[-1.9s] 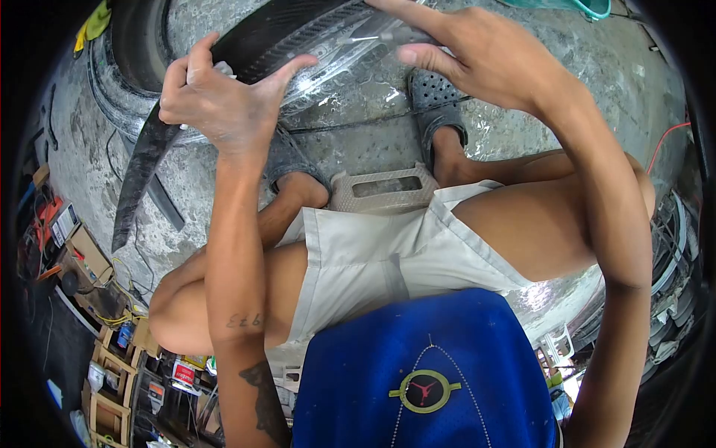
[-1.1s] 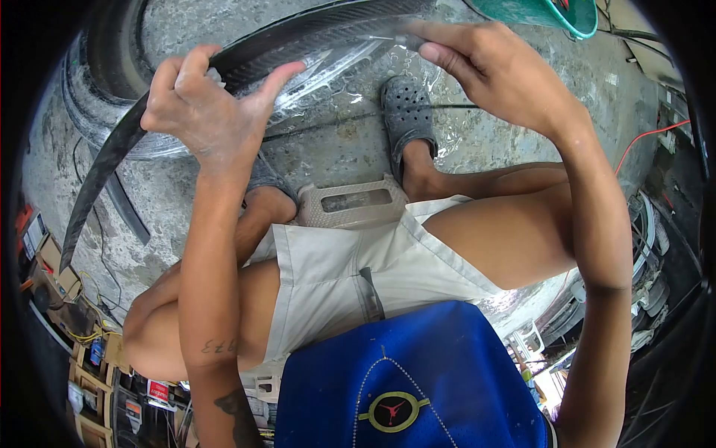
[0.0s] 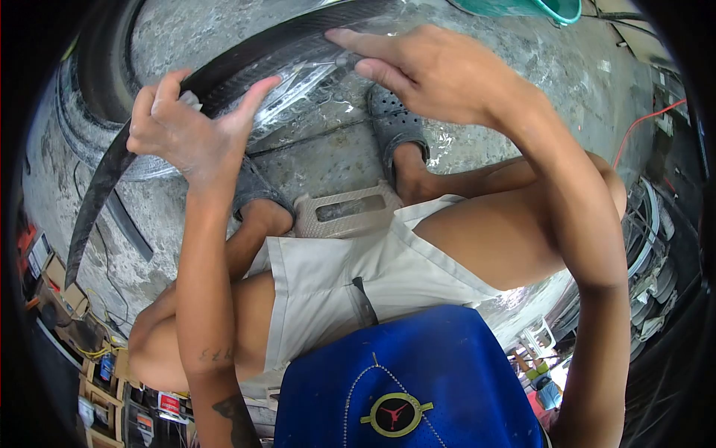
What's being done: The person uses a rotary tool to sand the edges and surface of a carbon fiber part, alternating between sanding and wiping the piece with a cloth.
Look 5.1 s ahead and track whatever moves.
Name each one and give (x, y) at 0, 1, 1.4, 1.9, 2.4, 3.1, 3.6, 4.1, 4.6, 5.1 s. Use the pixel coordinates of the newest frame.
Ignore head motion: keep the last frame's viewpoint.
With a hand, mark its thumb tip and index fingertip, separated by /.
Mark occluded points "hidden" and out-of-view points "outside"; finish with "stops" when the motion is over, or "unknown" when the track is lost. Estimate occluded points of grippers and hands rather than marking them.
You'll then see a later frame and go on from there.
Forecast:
small tool with black cord: (356, 60) (362, 39) (358, 38) (357, 37) (355, 38) (372, 37) stops
right hand: (365, 61)/(340, 33) (369, 40)/(376, 24) (360, 42)/(372, 24) (360, 42)/(375, 25) (357, 43)/(372, 23) (375, 43)/(386, 26) stops

